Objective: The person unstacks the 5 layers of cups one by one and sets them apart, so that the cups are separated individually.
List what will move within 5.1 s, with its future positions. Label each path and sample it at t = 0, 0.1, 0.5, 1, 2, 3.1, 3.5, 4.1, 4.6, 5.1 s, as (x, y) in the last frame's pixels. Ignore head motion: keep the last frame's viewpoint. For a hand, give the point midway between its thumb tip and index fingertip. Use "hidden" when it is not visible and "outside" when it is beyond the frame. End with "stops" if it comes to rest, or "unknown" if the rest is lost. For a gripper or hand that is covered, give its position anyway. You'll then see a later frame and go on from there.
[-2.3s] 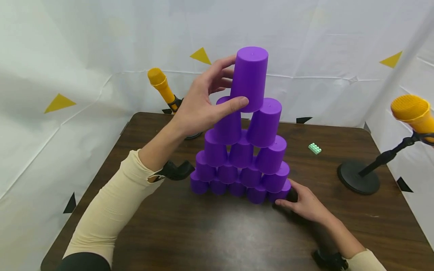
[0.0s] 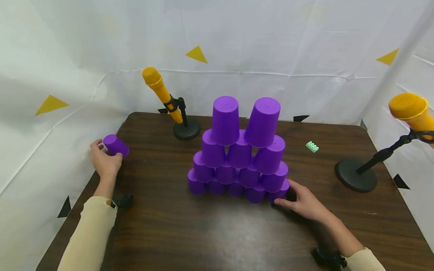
purple plastic cup: (225, 120) (225, 120) (225, 120) (226, 120) (138, 122) (135, 146) (132, 147) stops
left hand: (115, 146) (111, 142) (155, 110) (226, 114) (139, 117) (138, 140) (134, 141) (175, 110) (263, 112) (269, 117)

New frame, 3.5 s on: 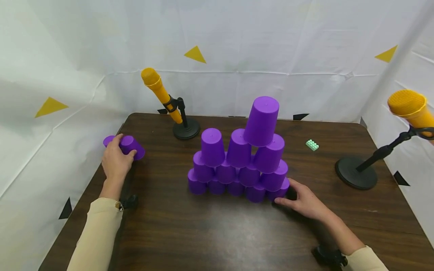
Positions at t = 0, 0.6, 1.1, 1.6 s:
left hand: (134, 142) (174, 110) (262, 111) (268, 116)

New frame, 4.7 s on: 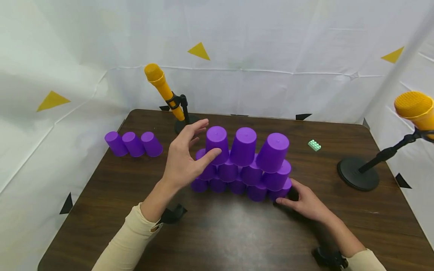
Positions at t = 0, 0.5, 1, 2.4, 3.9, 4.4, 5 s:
purple plastic cup: (217, 145) (212, 144) (145, 148) (108, 157) stops
purple plastic cup: (243, 147) (243, 147) (243, 147) (243, 147) (244, 146) (193, 148) (128, 156)
left hand: (216, 137) (212, 139) (145, 143) (103, 151) (249, 141) (197, 145) (135, 150)

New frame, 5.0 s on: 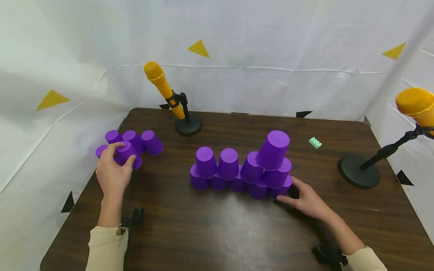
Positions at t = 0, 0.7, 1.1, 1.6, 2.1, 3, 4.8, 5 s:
purple plastic cup: (273, 151) (273, 151) (273, 151) (273, 151) (273, 151) (268, 147) (148, 156) (148, 157)
left hand: (135, 149) (136, 153) (132, 153) (153, 136) (253, 142) (274, 146) (154, 152) (152, 151)

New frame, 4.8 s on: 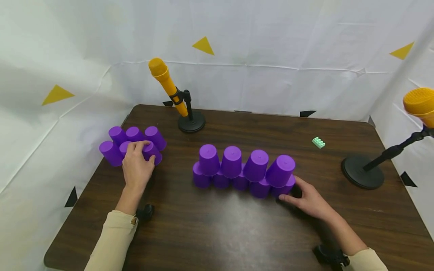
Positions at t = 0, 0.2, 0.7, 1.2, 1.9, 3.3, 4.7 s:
purple plastic cup: (210, 160) (210, 160) (210, 160) (210, 160) (183, 166) (107, 170) (107, 168)
left hand: (157, 149) (155, 148) (200, 154) (213, 156) (185, 163) (109, 167) (238, 160)

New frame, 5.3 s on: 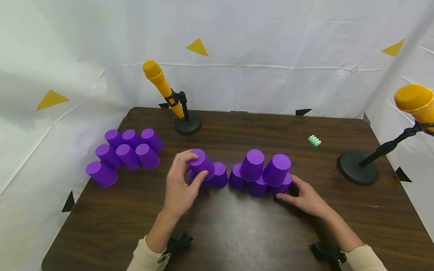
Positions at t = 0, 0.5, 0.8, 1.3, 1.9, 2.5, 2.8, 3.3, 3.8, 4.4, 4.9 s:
purple plastic cup: (201, 164) (124, 176) (122, 173) (123, 171) (119, 169) stops
purple plastic cup: (252, 165) (252, 165) (252, 165) (252, 165) (252, 165) (252, 165) (253, 164) (240, 169) (159, 170) (143, 172) (142, 173)
left hand: (204, 162) (131, 171) (129, 170) (128, 168) (133, 162) (248, 170) (258, 164) (242, 166) (162, 166) (147, 169) (143, 168)

